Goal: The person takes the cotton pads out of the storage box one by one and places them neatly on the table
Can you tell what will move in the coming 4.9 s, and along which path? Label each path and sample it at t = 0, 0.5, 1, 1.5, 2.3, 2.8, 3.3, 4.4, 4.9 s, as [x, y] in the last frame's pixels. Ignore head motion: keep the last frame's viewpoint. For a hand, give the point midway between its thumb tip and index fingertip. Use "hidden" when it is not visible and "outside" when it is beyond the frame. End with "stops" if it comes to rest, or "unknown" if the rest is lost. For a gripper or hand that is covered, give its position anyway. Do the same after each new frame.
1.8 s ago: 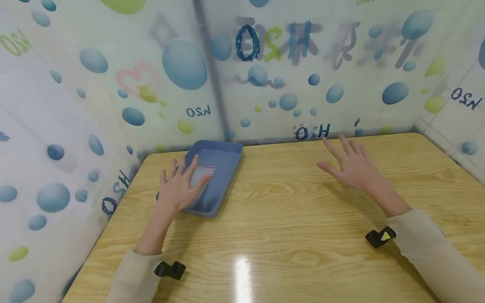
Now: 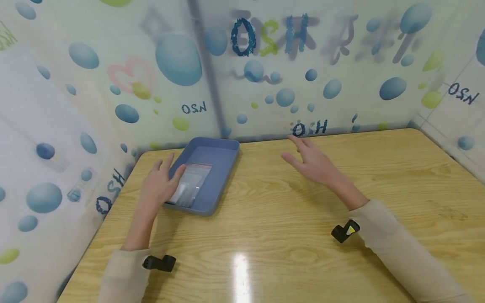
left hand: [173, 159] [167, 162] [162, 166] [159, 172] [159, 177] [163, 178] [167, 179] [172, 181] [172, 181]
right hand: [282, 144] [270, 144] [260, 147] [245, 153] [225, 162] [214, 167] [206, 173] [199, 182] [196, 188]

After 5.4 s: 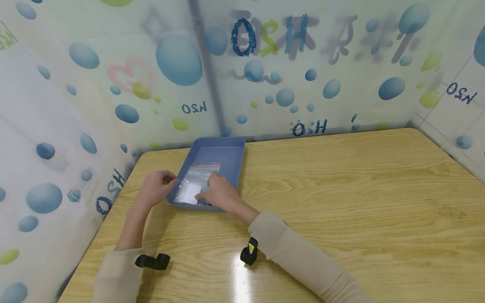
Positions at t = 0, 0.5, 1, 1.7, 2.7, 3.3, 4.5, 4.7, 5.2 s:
small clear zip bag with white cotton pad: [193, 185] [193, 184] [194, 184] [195, 184] [195, 183] [199, 179] [210, 171] [212, 167] [222, 160]
right hand: [197, 192] [196, 182] [200, 180] [202, 184] [199, 187] [201, 185] [211, 169] [214, 166] [223, 159]

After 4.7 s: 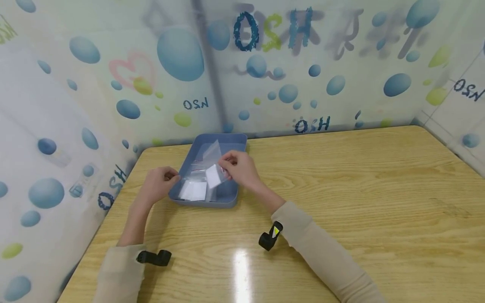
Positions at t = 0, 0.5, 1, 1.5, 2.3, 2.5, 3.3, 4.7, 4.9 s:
small clear zip bag with white cotton pad: [214, 165] [226, 157] [238, 152] [248, 146] [258, 143] [260, 142] [266, 149] [269, 156] [268, 156]
right hand: [215, 163] [225, 156] [235, 151] [245, 146] [255, 142] [257, 142] [265, 147] [271, 153] [270, 153]

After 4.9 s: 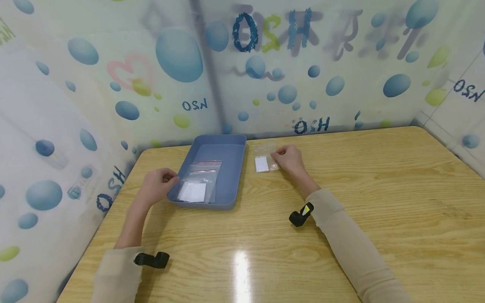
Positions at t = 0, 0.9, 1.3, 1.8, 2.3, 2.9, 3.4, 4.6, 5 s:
right hand: [270, 154] [274, 151] [272, 147] [264, 146] [257, 147] [242, 151] [230, 158] [210, 175] [212, 182]

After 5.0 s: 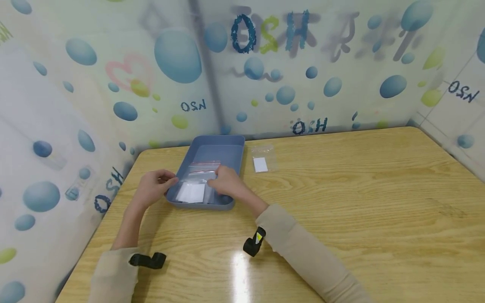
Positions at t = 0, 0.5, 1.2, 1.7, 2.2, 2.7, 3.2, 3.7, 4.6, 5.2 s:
clear red-striped zip bag with white cotton pad: [199, 186] [197, 186] [196, 185] [195, 183] [198, 180] [204, 173] [211, 164] [222, 158] [245, 148] [263, 145]
right hand: [211, 183] [206, 185] [201, 179] [200, 177] [204, 173] [209, 167] [218, 159] [228, 154] [252, 144] [269, 140]

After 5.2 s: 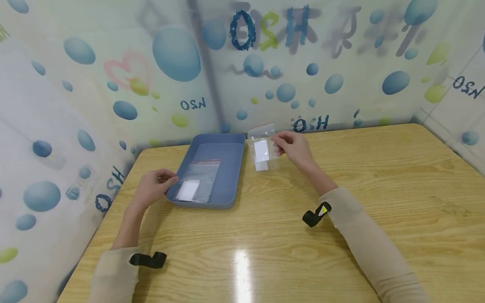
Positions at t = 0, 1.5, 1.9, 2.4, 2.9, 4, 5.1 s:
clear red-striped zip bag with white cotton pad: [264, 143] [287, 147] [290, 150] [293, 153] [289, 154] stops
right hand: [269, 138] [293, 141] [295, 143] [299, 147] [297, 149] [298, 147] [284, 141]

